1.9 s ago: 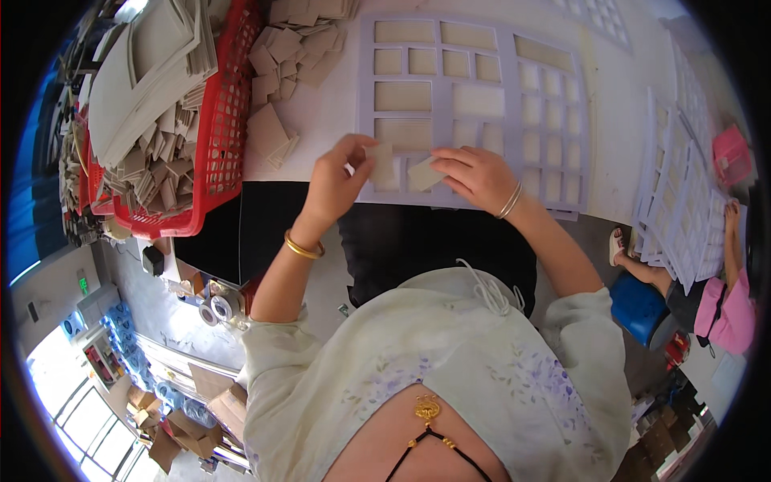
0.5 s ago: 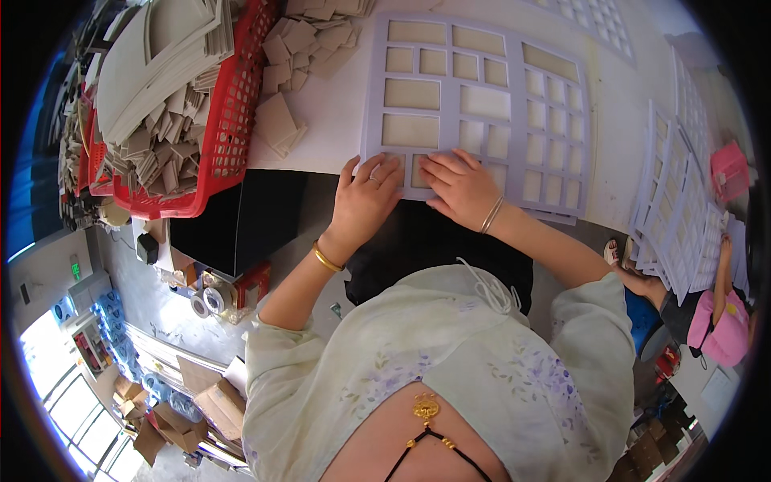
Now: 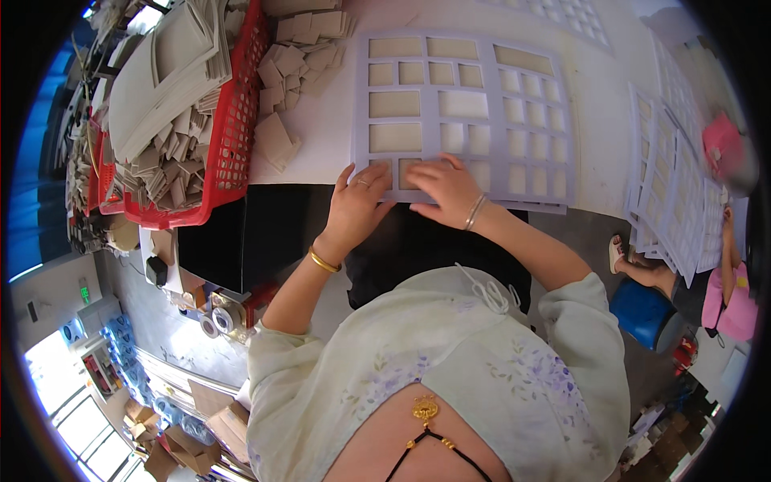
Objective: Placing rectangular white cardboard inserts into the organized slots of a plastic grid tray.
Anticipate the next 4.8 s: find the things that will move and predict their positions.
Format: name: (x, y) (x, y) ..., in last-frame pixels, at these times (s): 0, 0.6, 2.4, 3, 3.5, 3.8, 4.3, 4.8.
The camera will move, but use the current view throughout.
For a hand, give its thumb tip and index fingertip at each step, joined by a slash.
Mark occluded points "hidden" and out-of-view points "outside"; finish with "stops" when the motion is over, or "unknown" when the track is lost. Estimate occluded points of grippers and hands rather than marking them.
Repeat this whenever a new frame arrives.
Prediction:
lavender plastic grid tray: (464, 117) (465, 117) outside stops
rectangular cardboard insert: hidden hidden hidden outside outside (433, 34) (411, 49) (410, 51)
left hand: (386, 201)/(387, 176) (370, 200)/(353, 162) (373, 168)/(369, 155) (373, 178)/(371, 173) (360, 165)/(358, 158) (369, 115)/(369, 105) (410, 70)/(409, 50) (420, 78)/(410, 56)
right hand: (421, 203)/(415, 172) (571, 190)/(574, 185) outside outside outside (453, 29)/(451, 27) (426, 3)/outside outside

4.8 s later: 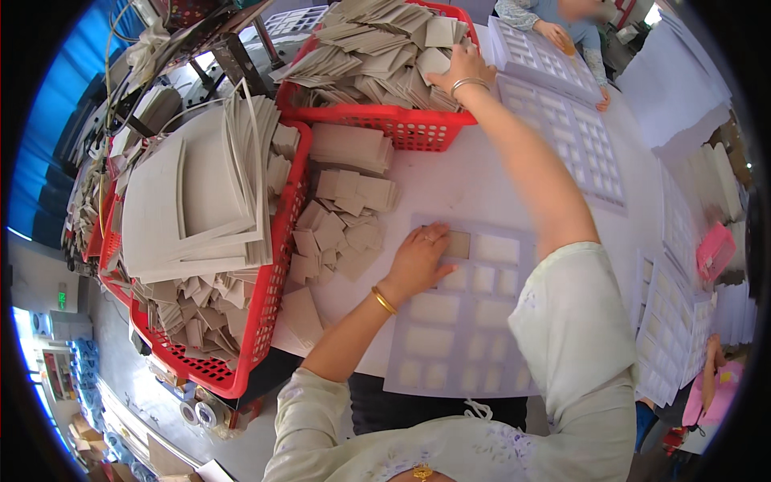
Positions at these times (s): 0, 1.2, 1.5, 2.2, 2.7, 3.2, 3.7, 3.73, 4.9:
rectangular cardboard insert: (434, 63) (482, 243) (482, 241) (491, 240) (490, 241) (488, 241) (488, 241) (487, 241) (480, 246)
left hand: (452, 267)/(447, 240) (442, 262)/(444, 238) (444, 259)/(445, 236) (447, 258)/(448, 235) (446, 259)/(447, 235) (443, 260)/(446, 235) (441, 260)/(447, 235) (441, 260)/(447, 235) (433, 270)/(443, 240)
right hand: (436, 75)/(457, 52) (500, 240)/(498, 232) (498, 248)/(499, 250) (528, 228)/(524, 223) (506, 243)/(509, 240) (504, 248)/(506, 241) (510, 229)/(509, 228) (512, 230)/(511, 229) (503, 243)/(506, 245)

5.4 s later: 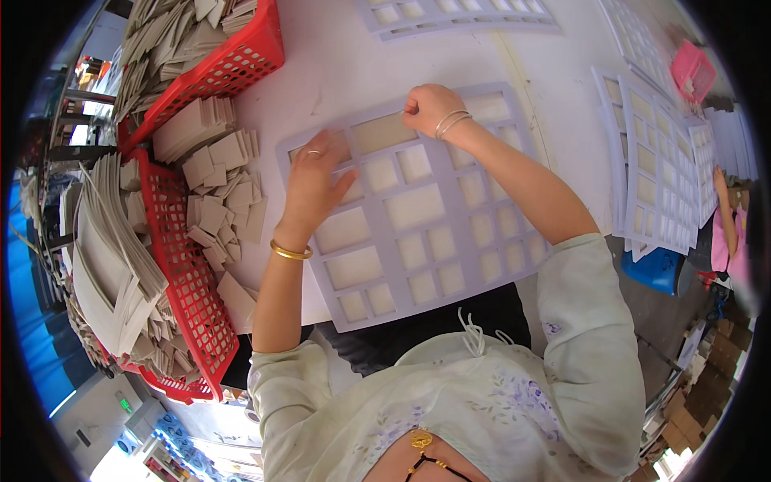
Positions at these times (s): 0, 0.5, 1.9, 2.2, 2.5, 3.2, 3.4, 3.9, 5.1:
long cardboard insert: hidden hidden hidden hidden (181, 133) (212, 151) (216, 140) (470, 97) (464, 110)
left hand: (352, 173)/(346, 146) (369, 176)/(369, 149) (367, 167)/(369, 150) (380, 158)/(383, 144) (379, 156)/(380, 145) (381, 148)/(377, 111) (379, 153)/(381, 128) (368, 156)/(374, 152) (458, 149)/(454, 125)
right hand: (411, 116)/(413, 116) (408, 116)/(410, 112) (416, 138)/(409, 137) (412, 139)/(418, 136) (305, 124)/(295, 104) (261, 125)/(233, 110) (267, 125)/(247, 101) (505, 101)/(493, 69) (502, 121)/(488, 115)

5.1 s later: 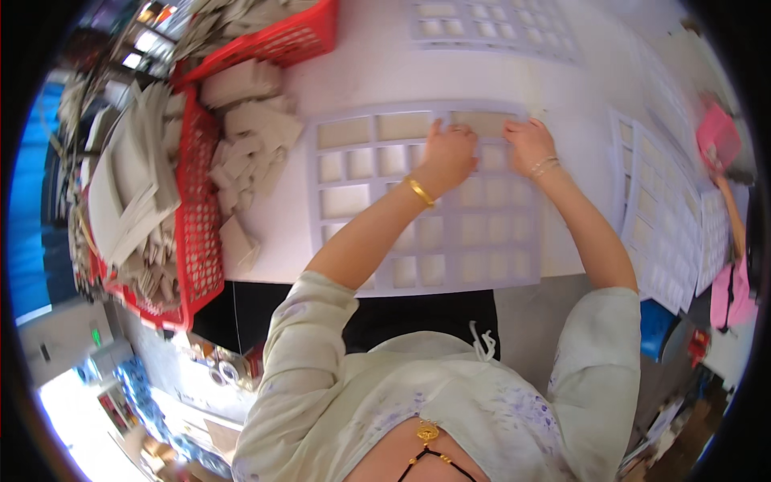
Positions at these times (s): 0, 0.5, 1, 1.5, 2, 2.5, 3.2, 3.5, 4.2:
rectangular cardboard insert: hidden hidden hidden hidden hidden (291, 267) (355, 232) stops
rectangular cardboard insert: hidden (236, 239) (236, 239) (243, 227) (245, 225) (288, 265) (383, 178) (352, 202) (345, 198)
left hand: (471, 161)/(473, 139) (366, 202)/(367, 192) (268, 273)/(265, 268) (274, 265)/(247, 249) (274, 265)/(253, 245) (271, 258)/(269, 248) (335, 233)/(327, 218) (331, 242)/(325, 228) (332, 252)/(331, 243)
right hand: (518, 146)/(506, 138) (530, 138)/(523, 131) (297, 180)/(301, 174) (268, 225)/(270, 203) (265, 218)/(269, 208) (313, 260)/(316, 250) (412, 179)/(415, 167) (374, 185)/(374, 182) (371, 199)/(374, 200)

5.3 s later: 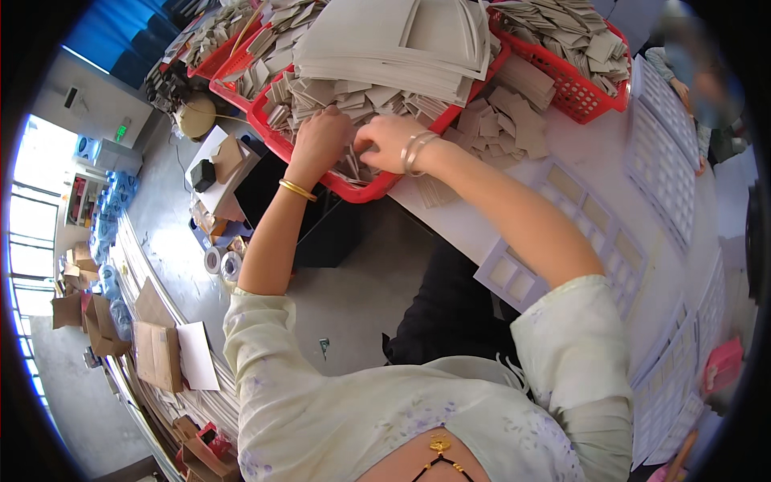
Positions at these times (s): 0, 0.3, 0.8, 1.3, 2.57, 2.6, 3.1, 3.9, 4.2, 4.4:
small cardboard insert: hidden hidden (401, 123) (559, 201) (546, 213) (547, 213) hidden hidden hidden hidden
small cardboard insert: hidden hidden (343, 125) (505, 183) (539, 198) stops
left hand: (342, 136)/(344, 129) (341, 123)/(341, 115) (329, 117)/(333, 99) (485, 176)/(493, 165) (529, 202)/(534, 201) (528, 202)/(534, 202) (522, 205)/(531, 205) (326, 153)/(309, 140) (336, 154)/(320, 138) (344, 150)/(332, 129)
right hand: (367, 158)/(365, 151) (361, 160)/(361, 154) (408, 126)/(409, 100) (566, 199)/(569, 193) (549, 226)/(547, 225) (549, 227)/(547, 226) (554, 231)/(553, 227) (407, 148)/(395, 134) (388, 150)/(379, 137) (387, 156)/(381, 143)

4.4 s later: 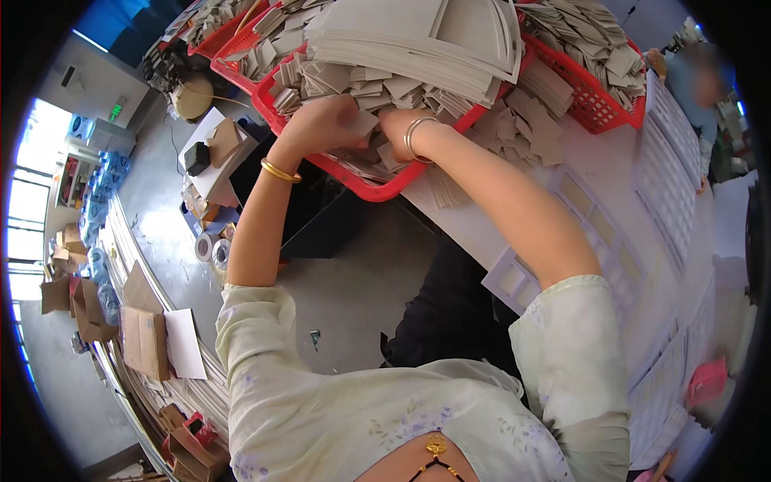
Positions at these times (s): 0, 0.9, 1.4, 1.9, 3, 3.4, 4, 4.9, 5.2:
small cardboard insert: hidden (533, 182) (592, 251) (586, 250) (589, 253) hidden hidden (599, 255) (599, 255)
small cardboard insert: (364, 124) (326, 97) (530, 149) (578, 227) (585, 239) stops
small cardboard insert: hidden hidden hidden hidden hidden hidden (525, 143) (500, 267) (499, 276)
small cardboard insert: hidden hidden hidden hidden hidden hidden (547, 156) (523, 289) (516, 290)
left hand: (357, 140)/(345, 117) (311, 98)/(318, 78) (496, 138)/(503, 115) (574, 213)/(579, 208) (559, 190)/(570, 189) (508, 135)/(521, 126) (516, 135)/(521, 130) (496, 264)/(501, 257) (496, 268)/(503, 263)
right hand: (402, 150)/(395, 136) (538, 186)/(545, 178) (600, 253)/(601, 245) (587, 253)/(590, 242) (589, 258)/(587, 261) (561, 183)/(563, 177) (554, 159)/(558, 155) (528, 291)/(533, 283) (521, 289)/(526, 280)

